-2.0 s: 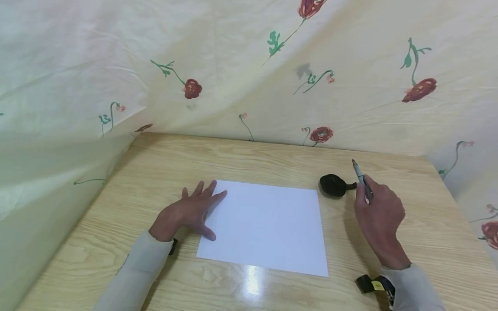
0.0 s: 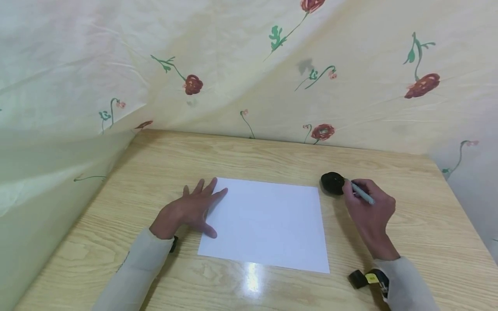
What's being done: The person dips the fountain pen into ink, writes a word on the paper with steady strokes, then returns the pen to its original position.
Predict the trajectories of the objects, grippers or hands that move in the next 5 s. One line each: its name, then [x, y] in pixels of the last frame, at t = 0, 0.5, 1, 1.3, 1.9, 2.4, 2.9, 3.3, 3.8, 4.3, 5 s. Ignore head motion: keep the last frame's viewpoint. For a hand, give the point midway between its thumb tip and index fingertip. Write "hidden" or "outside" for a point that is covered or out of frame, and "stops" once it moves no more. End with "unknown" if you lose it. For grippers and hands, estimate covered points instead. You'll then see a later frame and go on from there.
grey pen with dark tip: [359, 191] [354, 187] [350, 187] [351, 186] [353, 186] [337, 184] [316, 185] [300, 184] [283, 185] [263, 188] [248, 194]
right hand: [360, 183] [351, 182] [347, 183] [348, 182] [348, 180] [335, 177] [315, 177] [297, 177] [279, 179] [259, 186] [246, 192]

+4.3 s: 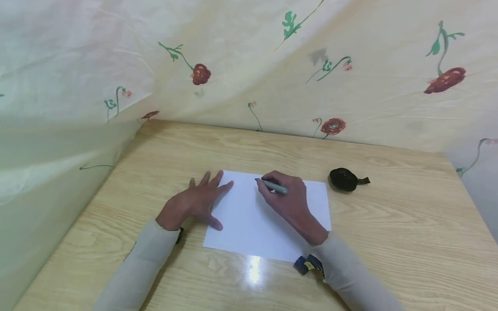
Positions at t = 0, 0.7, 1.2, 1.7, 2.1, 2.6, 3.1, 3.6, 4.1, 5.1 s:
grey pen with dark tip: [272, 185] [255, 190] [255, 190] [256, 189] [258, 190] [260, 190] [263, 188] [265, 187] [268, 188] [274, 191]
right hand: [267, 182] [254, 188] [253, 189] [254, 189] [256, 189] [257, 190] [260, 189] [262, 188] [266, 188] [270, 191]

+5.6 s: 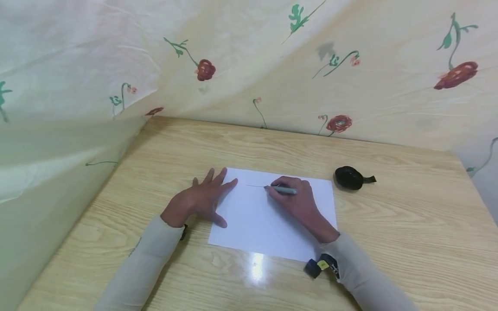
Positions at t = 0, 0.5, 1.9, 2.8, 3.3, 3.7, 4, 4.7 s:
grey pen with dark tip: [281, 189] [283, 190] [292, 189] [302, 190] [304, 191] [310, 191] [315, 191] [322, 191]
right hand: [277, 189] [279, 189] [288, 189] [297, 189] [300, 190] [306, 191] [311, 191] [316, 190]

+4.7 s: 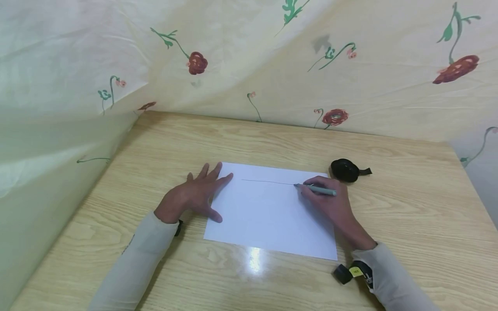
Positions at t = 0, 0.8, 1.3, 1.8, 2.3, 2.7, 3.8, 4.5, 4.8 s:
grey pen with dark tip: [315, 188] [321, 194] [321, 194] [312, 187] [287, 179] [286, 179] [287, 179] [286, 182] [286, 184]
right hand: [310, 187] [315, 192] [316, 192] [306, 185] [284, 177] [283, 177] [283, 177] [283, 180] [283, 182]

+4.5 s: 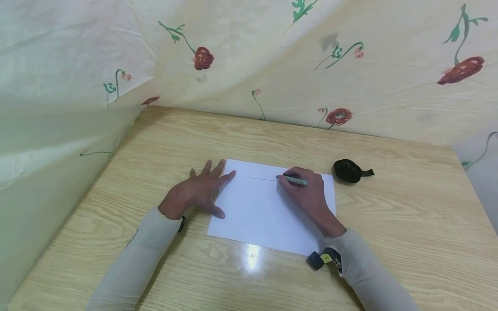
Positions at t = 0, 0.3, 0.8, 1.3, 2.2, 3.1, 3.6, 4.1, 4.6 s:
grey pen with dark tip: [292, 180] [292, 182] [291, 183] [289, 186] [286, 191] [284, 194] [282, 196] [281, 198] [278, 201]
right hand: [288, 177] [289, 179] [289, 181] [287, 183] [284, 188] [281, 191] [279, 194] [277, 196] [276, 199]

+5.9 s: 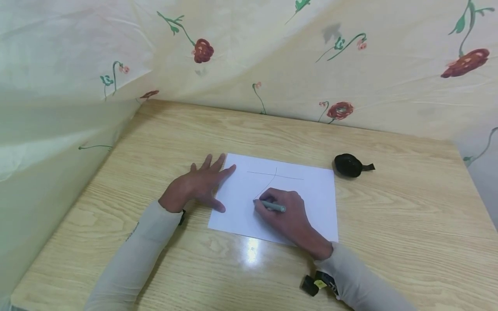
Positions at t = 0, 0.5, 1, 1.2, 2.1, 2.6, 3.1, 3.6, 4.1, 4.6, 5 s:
grey pen with dark tip: [270, 205] [266, 208] [258, 215] [258, 216] [282, 189] [289, 185] [289, 185] [289, 185] [292, 184] stops
right hand: [266, 203] [262, 205] [255, 212] [254, 213] [279, 185] [287, 179] [287, 179] [287, 179] [289, 179] stops

